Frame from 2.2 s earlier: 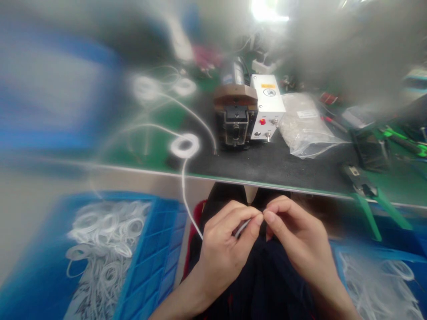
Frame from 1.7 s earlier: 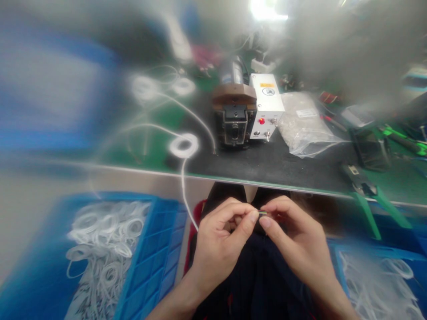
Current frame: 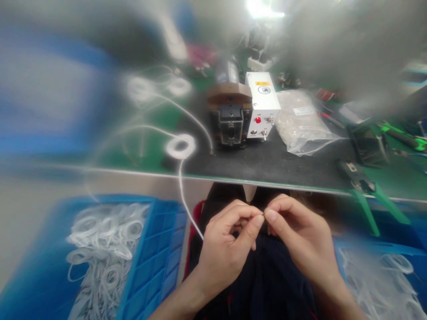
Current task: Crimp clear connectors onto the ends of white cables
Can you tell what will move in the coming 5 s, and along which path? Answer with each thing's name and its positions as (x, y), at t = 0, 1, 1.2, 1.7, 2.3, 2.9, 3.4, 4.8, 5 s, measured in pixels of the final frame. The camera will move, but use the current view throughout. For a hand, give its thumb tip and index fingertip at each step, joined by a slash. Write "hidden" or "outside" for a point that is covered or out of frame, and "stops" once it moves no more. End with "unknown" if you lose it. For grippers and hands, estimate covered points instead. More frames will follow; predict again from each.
left hand: (259, 221)/(263, 223) (257, 220)/(260, 221) (258, 219)/(261, 222) (257, 221)/(262, 223) (265, 221)/(267, 220) (265, 240)/(272, 245) (262, 235)/(266, 243) (271, 233)/(276, 237) (272, 229)/(276, 233)
right hand: (266, 215)/(269, 221) (267, 217)/(269, 220) (269, 216)/(271, 221) (268, 218)/(271, 222) (274, 215)/(277, 223) (274, 228)/(276, 236) (269, 239)/(269, 234) (278, 226)/(276, 224) (281, 222)/(282, 230)

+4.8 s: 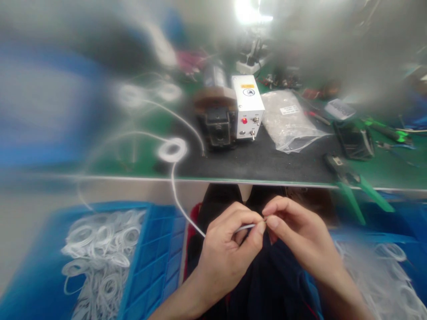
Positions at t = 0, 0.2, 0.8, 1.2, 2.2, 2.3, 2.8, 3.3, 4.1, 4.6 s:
coiled white cable: (172, 149) (174, 150) (175, 150) (185, 147) (255, 150) (256, 150) (260, 149) (260, 150) (255, 150) (255, 149)
left hand: (260, 228)/(263, 231) (261, 224)/(264, 228) (265, 222)/(268, 228) (291, 216)/(291, 223) (357, 204)/(352, 212) (357, 201)/(350, 208) (362, 195)/(352, 202) (367, 200)/(359, 208) (360, 194)/(350, 201) (359, 191)/(350, 197)
right hand: (265, 221)/(264, 219) (269, 216)/(270, 224) (271, 215)/(275, 224) (297, 209)/(297, 222) (367, 205)/(374, 196) (354, 204)/(385, 186) (374, 199)/(362, 200) (368, 201)/(367, 206) (351, 200)/(380, 182) (351, 198)/(365, 188)

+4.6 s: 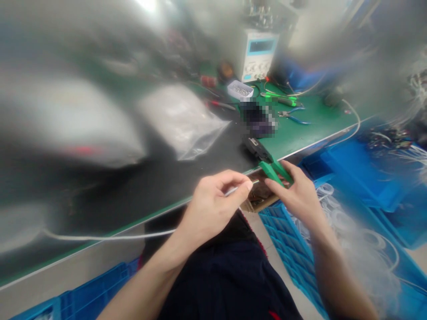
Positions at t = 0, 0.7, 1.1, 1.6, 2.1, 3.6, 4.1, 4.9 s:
coiled white cable: (27, 229) (27, 231) (33, 233) (36, 231) (35, 231) outside outside outside
green-handled crimping pliers: (267, 163) (267, 181) (265, 183) (264, 182) (263, 183) (250, 167) (226, 181) (226, 181)
left hand: (252, 184)/(253, 190) (255, 190)/(258, 194) (256, 190)/(260, 197) (256, 190)/(259, 196) (255, 191)/(259, 198) (107, 241)/(125, 238) (112, 256)/(133, 255) (128, 260)/(143, 263)
right hand: (267, 181)/(280, 162) (262, 220)/(256, 201) (258, 215)/(258, 207) (259, 213)/(260, 205) (258, 213)/(260, 206) (249, 175)/(264, 152) (188, 152)/(195, 147) (158, 228)/(158, 222)

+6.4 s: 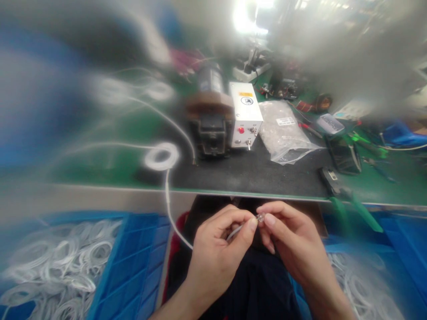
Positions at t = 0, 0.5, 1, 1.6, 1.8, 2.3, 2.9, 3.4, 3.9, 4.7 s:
coiled white cable: (161, 156) (161, 156) (161, 157) (160, 157) (160, 158) (155, 157) (152, 156) (155, 155) stops
small clear connector: (260, 218) (260, 220) (260, 224) (259, 229) (257, 229) (235, 197) (213, 174) (211, 172) (213, 157) (216, 153)
left hand: (253, 221)/(256, 232) (254, 223)/(256, 234) (259, 228)/(259, 240) (257, 236)/(253, 231) (257, 235)/(249, 233) (237, 207)/(224, 197) (199, 170)/(210, 166) (205, 174)/(211, 169) (199, 182)/(198, 176) (198, 183)/(197, 177)
right hand: (265, 218)/(257, 214) (264, 223)/(258, 218) (262, 227)/(257, 224) (261, 232)/(258, 229) (259, 230)/(256, 227) (247, 216)/(242, 208) (213, 196)/(219, 206) (209, 186)/(214, 196) (210, 165)/(218, 178) (207, 159)/(217, 168)

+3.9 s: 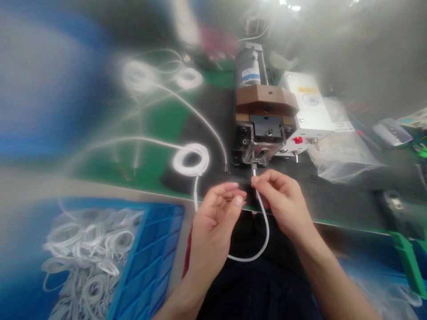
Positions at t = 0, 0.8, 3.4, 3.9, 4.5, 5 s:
coiled white cable: hidden hidden (133, 76) (123, 71) (212, 174) (241, 189)
left hand: (239, 198)/(233, 187) (237, 198)/(231, 187) (135, 111)/(126, 109) (112, 46)/(113, 67) (242, 189)/(239, 184) (289, 244)/(297, 238)
right hand: (251, 177)/(258, 191) (248, 169)/(256, 180) unknown

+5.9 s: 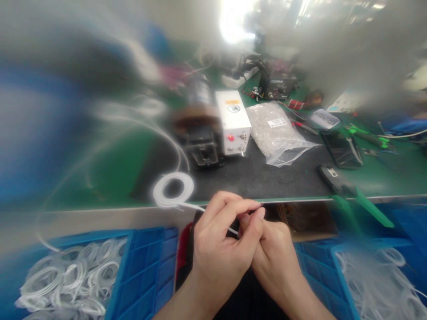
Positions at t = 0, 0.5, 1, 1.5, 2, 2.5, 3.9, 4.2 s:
left hand: (256, 214)/(259, 210) (252, 212)/(254, 211) (246, 205)/(244, 207) (246, 206)/(244, 205) (245, 207)/(244, 205) (244, 204)/(249, 208) (258, 226)/(263, 221) (257, 225)/(262, 220)
right hand: (244, 222)/(246, 244) (246, 220)/(237, 231) (241, 230)/(237, 240) (241, 230)/(241, 246) (242, 230)/(239, 245) (243, 226)/(238, 240) (270, 220)/(267, 211) (271, 220)/(266, 212)

